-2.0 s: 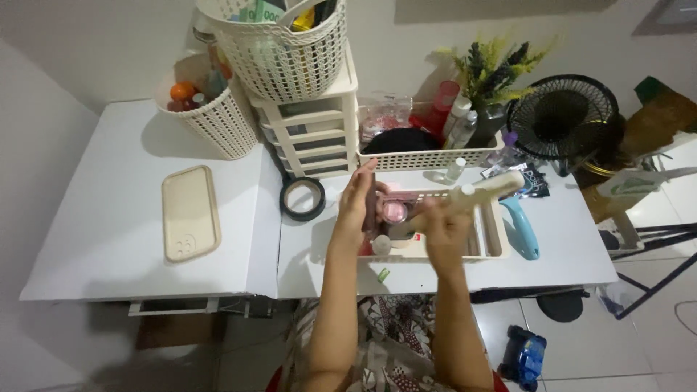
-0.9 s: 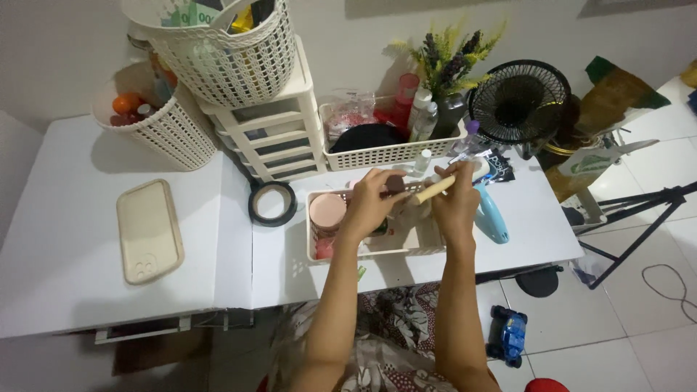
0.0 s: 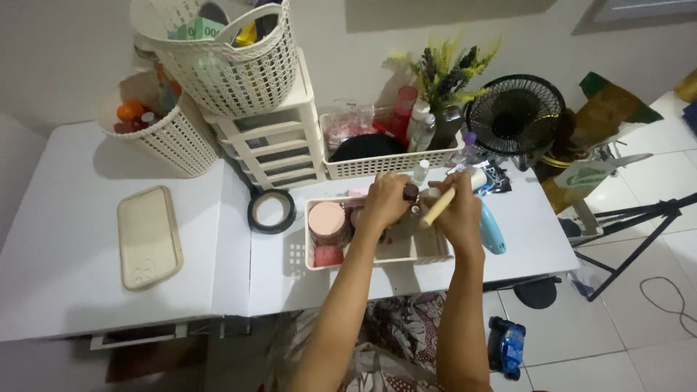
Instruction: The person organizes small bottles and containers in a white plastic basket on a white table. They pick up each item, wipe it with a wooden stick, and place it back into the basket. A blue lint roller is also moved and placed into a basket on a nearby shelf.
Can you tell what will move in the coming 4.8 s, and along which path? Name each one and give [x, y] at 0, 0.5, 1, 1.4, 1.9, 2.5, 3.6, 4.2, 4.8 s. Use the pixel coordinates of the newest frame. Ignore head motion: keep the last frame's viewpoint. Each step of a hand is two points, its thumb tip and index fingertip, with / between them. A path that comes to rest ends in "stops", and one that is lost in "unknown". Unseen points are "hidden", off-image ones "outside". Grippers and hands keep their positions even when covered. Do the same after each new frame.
wooden-handled brush: [442, 203] [445, 207] [488, 203] [526, 213] [474, 204] [394, 226] [383, 226] [492, 217] [495, 224]
small green-label bottle with white cap: [420, 172] [420, 172] [422, 171] [421, 137] [354, 164] [324, 203] [310, 217] [382, 212] [394, 236]
left hand: [408, 201]/[408, 186] [409, 198]/[408, 188] [417, 167]/[414, 160] [420, 166]/[418, 165] [337, 150]/[333, 127] [312, 184]/[318, 160] [302, 195]/[328, 171] [394, 218]/[394, 200] [399, 236]/[395, 223]
right hand: [421, 199]/[444, 182] [427, 191]/[445, 183] [482, 172]/[472, 175] [538, 188]/[513, 177] [464, 178]/[457, 170] [353, 213]/[350, 205] [334, 223]/[330, 219] [472, 192]/[476, 176] [477, 195]/[479, 180]

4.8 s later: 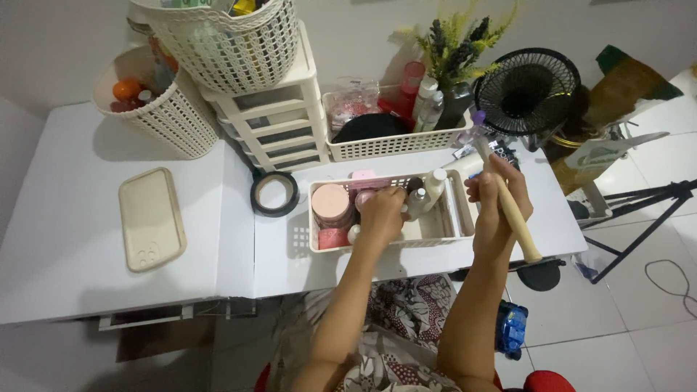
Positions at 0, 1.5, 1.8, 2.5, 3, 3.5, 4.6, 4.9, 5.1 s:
wooden-handled brush: [507, 203] [478, 119] [496, 124] [436, 178] [435, 212] [402, 219] [434, 212] [417, 224] [412, 222]
clear bottle with purple cap: [475, 125] hidden hidden [390, 179] [334, 177] [337, 182] [323, 179] [334, 180] [336, 184]
left hand: [405, 218]/[401, 204] [407, 190]/[397, 178] [408, 189]/[399, 179] [382, 186]/[396, 169] [318, 167]/[362, 162] [313, 182]/[363, 165] [301, 168]/[329, 156] [324, 177]/[339, 156] [335, 182]/[346, 160]
right hand: [489, 173]/[492, 158] [474, 125]/[480, 112] [487, 130]/[498, 117] [396, 159]/[431, 152] [424, 194]/[414, 174] [378, 201]/[375, 184] [414, 197]/[403, 187] [388, 214]/[378, 204] [383, 215]/[374, 205]

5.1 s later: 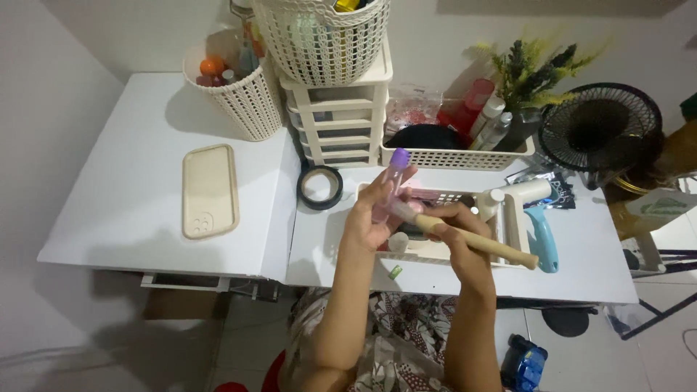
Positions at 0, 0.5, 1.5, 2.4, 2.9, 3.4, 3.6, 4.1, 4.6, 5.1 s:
wooden-handled brush: [464, 235] [448, 245] [511, 227] [523, 236] [502, 229] [572, 237] [552, 243] [596, 249] [506, 228] [444, 222]
clear bottle with purple cap: [390, 185] [384, 187] [443, 213] [506, 228] [496, 232] [486, 237] stops
blue lint roller: [534, 211] [534, 211] [534, 211] [534, 211] [534, 211] [534, 211] [535, 212] [586, 199] [478, 163] [385, 161]
left hand: [389, 183]/[401, 163] [376, 181]/[413, 161] [451, 238]/[455, 194] [468, 226]/[467, 200] [463, 222]/[464, 200] [452, 219]/[452, 191] [442, 200]/[453, 193] [414, 196]/[412, 167] [444, 199]/[442, 184] [395, 178]/[411, 178]
right hand: [435, 223]/[426, 212] [404, 233]/[397, 233] [462, 212]/[490, 198] [492, 231]/[507, 223] [486, 234]/[489, 222] [545, 230]/[562, 232] [528, 238]/[549, 237] [569, 233]/[593, 241] [469, 199]/[492, 216] [428, 207]/[425, 204]

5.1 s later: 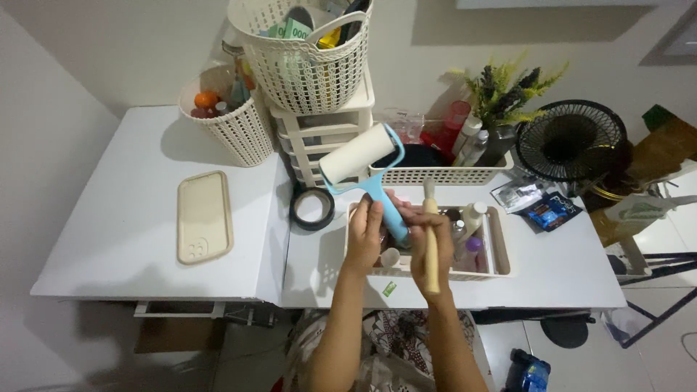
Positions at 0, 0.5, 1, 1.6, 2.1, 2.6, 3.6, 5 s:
wooden-handled brush: [431, 237] [454, 230] [376, 205] [274, 21] outside [239, 2] [444, 195] [521, 233]
blue lint roller: [370, 182] [369, 181] [283, 151] outside outside outside outside outside
left hand: [382, 198]/[397, 197] [371, 204]/[387, 194] [302, 174]/[314, 170] outside outside outside [387, 176]/[383, 174] [349, 208]/[342, 205]
right hand: [415, 224]/[413, 220] [450, 217]/[445, 201] [343, 198]/[358, 178] [256, 27]/outside outside [234, 7]/outside [436, 187]/[427, 180] [498, 222]/[510, 221]

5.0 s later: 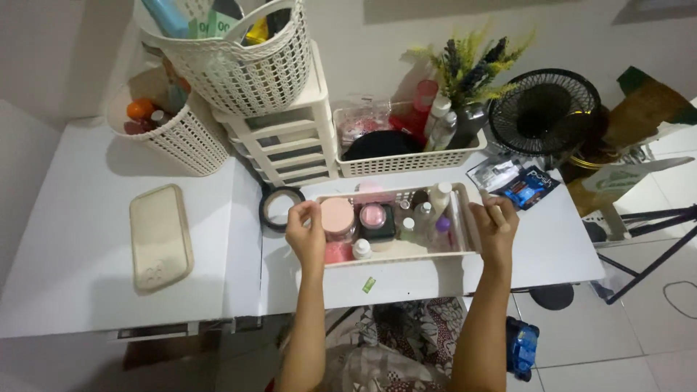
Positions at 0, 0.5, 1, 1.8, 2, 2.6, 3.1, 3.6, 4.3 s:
wooden-handled brush: [497, 215] [490, 203] [484, 188] hidden hidden hidden hidden hidden hidden
white rectangular basket of cosmetics: [397, 225] [392, 212] stops
black and blue spout pouch: [529, 189] [529, 189] [529, 189] [529, 189] [529, 189] [480, 176] [381, 202] [368, 200] [373, 194]
black and blue spout pouch: hidden hidden hidden hidden hidden [524, 189] [524, 189] [524, 189] [516, 175]
left hand: [318, 206]/[310, 203] [318, 190]/[315, 189] [328, 180]/[328, 178] [353, 188]/[331, 167] [346, 189]/[334, 166] [385, 191]/[387, 183] [375, 203]/[370, 195] [366, 206]/[361, 184] [368, 204]/[364, 182]
right hand: [473, 205]/[485, 204] [477, 188]/[476, 188] [479, 224]/[470, 197] [522, 196]/[533, 195] [517, 200]/[521, 200] [473, 200]/[482, 196] [392, 240]/[399, 233] [496, 184]/[506, 185] [492, 179]/[525, 178]

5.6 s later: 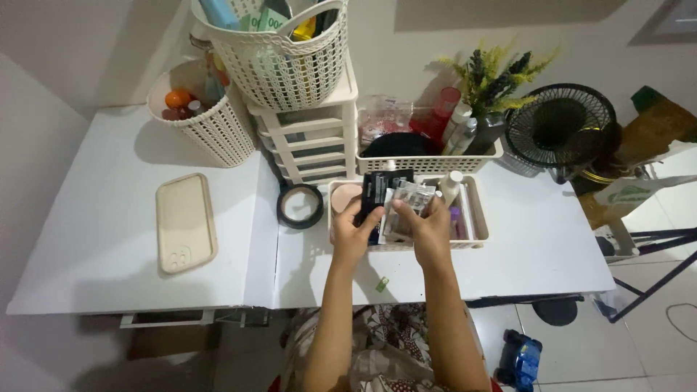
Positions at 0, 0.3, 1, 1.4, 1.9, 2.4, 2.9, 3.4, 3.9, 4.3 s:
black and blue spout pouch: [374, 231] [369, 232] hidden hidden hidden hidden [393, 236] stops
black and blue spout pouch: [381, 189] [371, 192] [383, 189] [326, 189] [336, 190] [370, 192] [397, 200] stops
silver sachet: [409, 207] [407, 204] [466, 199] [508, 194] [469, 205] hidden hidden hidden hidden hidden
white and yellow sachet: [390, 216] [386, 216] [394, 213] [342, 205] [351, 208] [383, 216] [475, 204] [470, 211] [467, 201] [468, 198]
left hand: [383, 209]/[380, 202] [382, 207]/[379, 209] [380, 204]/[376, 206] [332, 197]/[327, 197] [343, 198]/[337, 197] [370, 207]/[366, 208] [384, 207]/[382, 205] [383, 206]/[384, 209] stops
right hand: [394, 205]/[407, 199] [390, 202]/[402, 199] [441, 184]/[450, 190] [507, 196]/[516, 195] [465, 198]/[470, 193] [452, 197]/[459, 193] [498, 208]/[506, 216] [474, 218]/[482, 223] [465, 211]/[465, 209] [466, 208]/[464, 204]

